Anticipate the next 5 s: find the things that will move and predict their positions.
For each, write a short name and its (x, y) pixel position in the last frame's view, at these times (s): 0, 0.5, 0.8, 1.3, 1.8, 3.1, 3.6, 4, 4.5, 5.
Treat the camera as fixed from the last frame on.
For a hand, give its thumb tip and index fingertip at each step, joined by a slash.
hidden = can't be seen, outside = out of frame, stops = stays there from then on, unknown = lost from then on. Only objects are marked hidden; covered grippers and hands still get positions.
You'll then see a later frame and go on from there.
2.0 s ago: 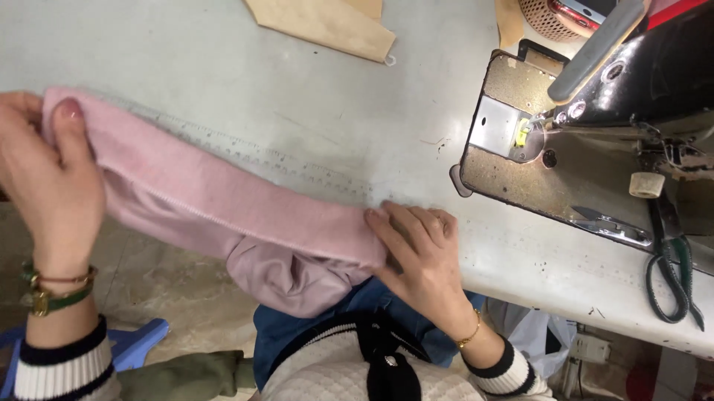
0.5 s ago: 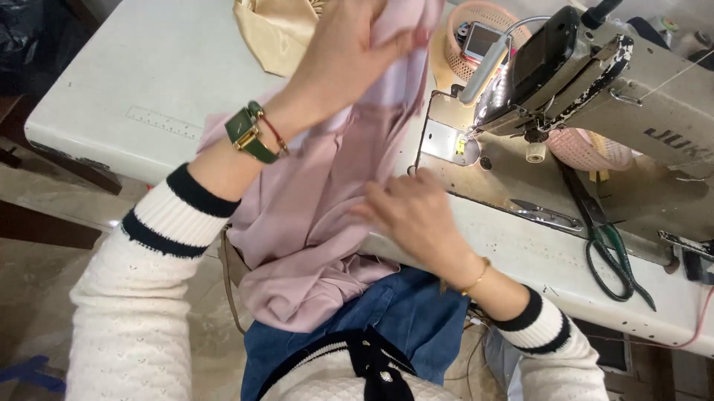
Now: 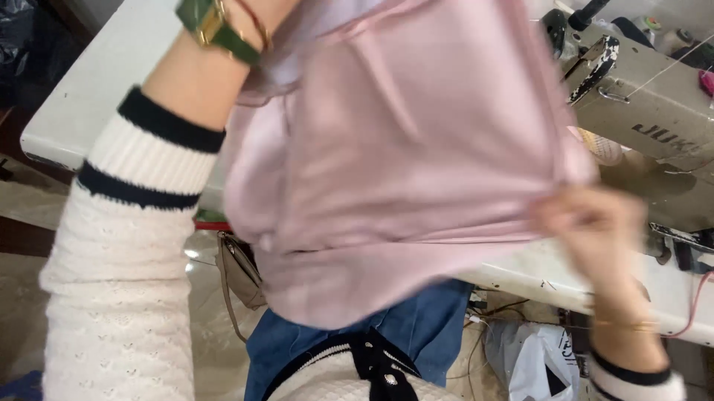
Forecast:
pink zippered garment: (402, 162) (473, 170) (350, 180) (354, 194) (356, 185) (364, 188) (365, 186) (365, 186) (366, 188) (366, 179)
left hand: (412, 12)/(367, 13) (389, 42)/(360, 18) (367, 56)/(346, 26) (290, 155)/(308, 102) (328, 99)/(308, 107) (353, 158)/(349, 153) (330, 153)/(346, 163) (334, 155)/(350, 158) (340, 173)/(341, 154) (309, 99)/(312, 104)
right hand: (534, 211)/(539, 217) (654, 167)/(659, 140) (307, 246)/(298, 227) (324, 179)/(341, 184) (357, 157)/(354, 153) (358, 149)/(357, 160) (369, 151)/(366, 161) (370, 150)/(366, 160) (387, 141)/(378, 137) (369, 186)/(364, 165)

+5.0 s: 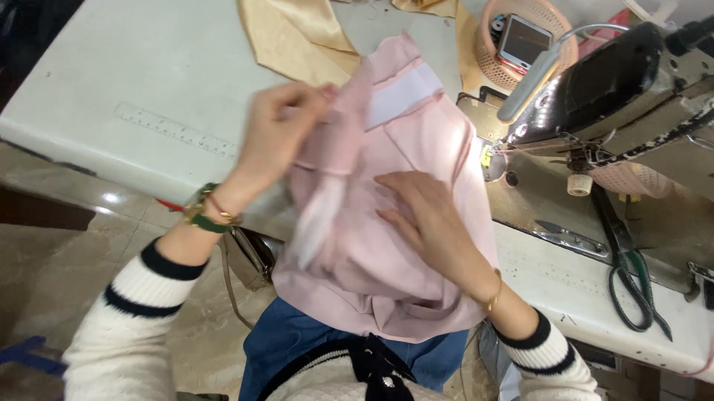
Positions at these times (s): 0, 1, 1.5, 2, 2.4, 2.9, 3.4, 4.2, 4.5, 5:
pink zippered garment: (385, 200) (370, 211) (374, 206) (373, 200) (384, 205) (388, 196) (386, 196) (386, 194) (384, 196) (390, 192)
left hand: (328, 105)/(330, 110) (433, 159)/(441, 121) (461, 236)/(469, 188) (467, 231)/(476, 182) (474, 239)/(482, 186) (475, 235)/(487, 184) (474, 232)/(488, 180) (478, 226)/(488, 174) stops
right hand: (387, 206)/(383, 182) (474, 338)/(462, 353) (492, 161)/(500, 158) (496, 176)/(508, 183) (495, 183)/(504, 183) (503, 184)/(499, 183) (497, 174)/(490, 164) (499, 186)/(501, 172) (515, 190)/(497, 173) (532, 193)/(500, 176)

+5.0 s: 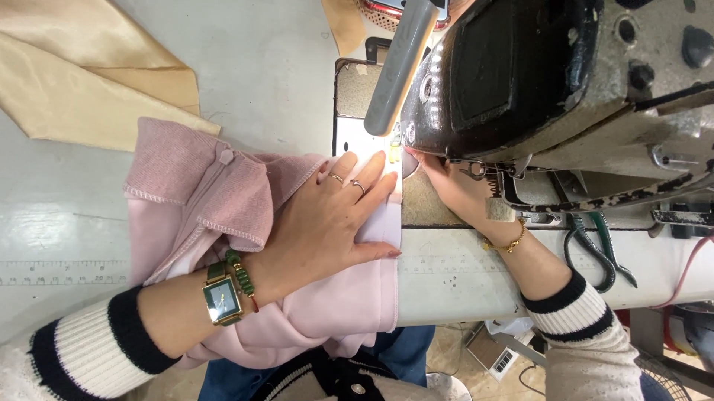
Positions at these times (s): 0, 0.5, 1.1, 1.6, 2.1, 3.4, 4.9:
pink zippered garment: (268, 251) (265, 244) (266, 240) (268, 240) (270, 234) (281, 237) (268, 385)
left hand: (397, 255)/(391, 179) (394, 255)/(387, 181) (395, 253)/(389, 175) (394, 247)/(388, 171) (398, 240)/(391, 165) (398, 249)/(392, 186) (333, 398)/(351, 369)
right hand: (472, 153)/(432, 138) (464, 156)/(418, 152) (464, 159)/(417, 154) (473, 177)/(435, 156) (665, 222)/(689, 204) unknown

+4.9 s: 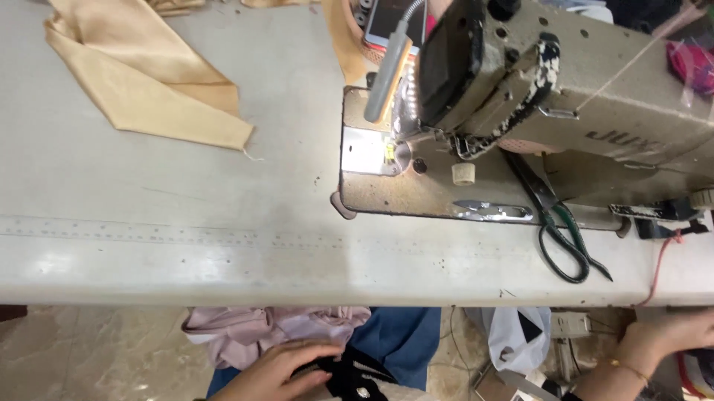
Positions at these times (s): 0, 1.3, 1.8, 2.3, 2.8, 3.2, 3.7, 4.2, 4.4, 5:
dark metal bobbin case: hidden hidden hidden hidden (365, 201) (332, 136) (289, 53) stops
small silver bobbin: hidden hidden hidden hidden (366, 206) (388, 198) (380, 217) (343, 213) (338, 215) (347, 215)
left hand: (329, 375)/(346, 352) (305, 334)/(323, 320) unknown
right hand: outside (700, 309)/(705, 288) (579, 251)/(631, 245) (410, 253)/(402, 238) (367, 220)/(349, 191) (377, 202)/(380, 178) (376, 225)/(384, 218) (399, 178)/(404, 171) (413, 182)/(415, 188) (421, 172)/(417, 172)

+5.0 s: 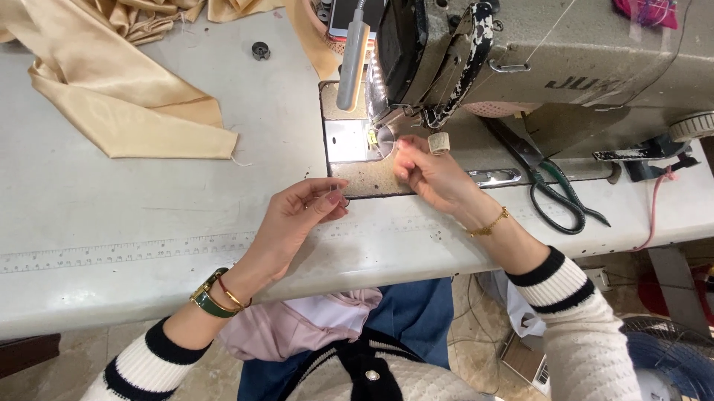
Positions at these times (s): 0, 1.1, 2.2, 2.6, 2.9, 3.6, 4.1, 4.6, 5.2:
small silver bobbin: (337, 194) (365, 198) (365, 198) (370, 199) (374, 197) (374, 196) (375, 200) (376, 210) (369, 210)
left hand: (338, 196)/(346, 184) (371, 225)/(366, 186) (356, 189)/(370, 184) (364, 194)/(373, 184) (365, 195)/(372, 186) (360, 188)/(371, 185) (372, 197)/(378, 184) (372, 212)/(376, 197) (370, 220)/(368, 200)
right hand: (404, 145)/(401, 146) (377, 193)/(374, 195) (371, 192)/(372, 194) (378, 189)/(375, 196) (382, 184)/(384, 177) (382, 187)/(387, 178) (381, 190)/(387, 180) (385, 187)/(390, 180) (376, 191)/(374, 192)

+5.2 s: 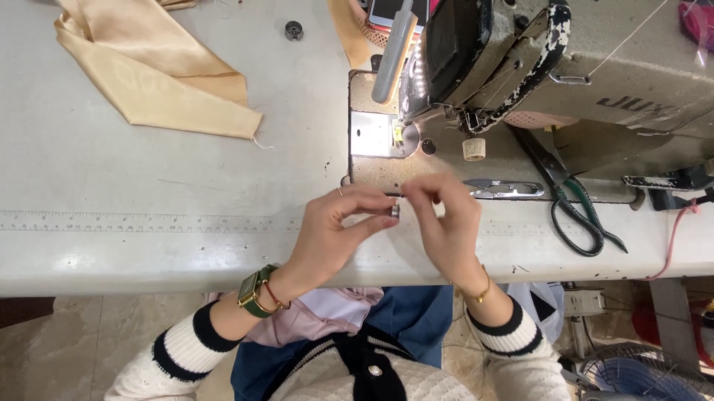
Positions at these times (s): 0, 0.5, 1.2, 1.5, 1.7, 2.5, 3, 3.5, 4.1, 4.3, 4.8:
small silver bobbin: (395, 209) (400, 222) (392, 219) (378, 204) (396, 225) (410, 261) (397, 243) (382, 217) (381, 230) (379, 226) (402, 261)
left hand: (394, 220)/(395, 199) (397, 229)/(400, 210) (390, 225)/(391, 211) (377, 214)/(380, 201) (392, 230)/(395, 217) (405, 269)/(408, 254) (394, 247)/(394, 236) (381, 227)/(383, 215) (380, 241)/(380, 221) (376, 236)/(374, 215) (399, 268)/(402, 255)
right hand: (402, 191)/(401, 191) (407, 195)/(402, 197) (402, 215)/(399, 223) (390, 218)/(385, 222) (397, 189)/(394, 193) (427, 238)/(427, 245) (398, 218)/(395, 216) (391, 229)/(390, 234) (390, 188)/(388, 185) (396, 215)/(389, 215) (413, 228)/(412, 239)

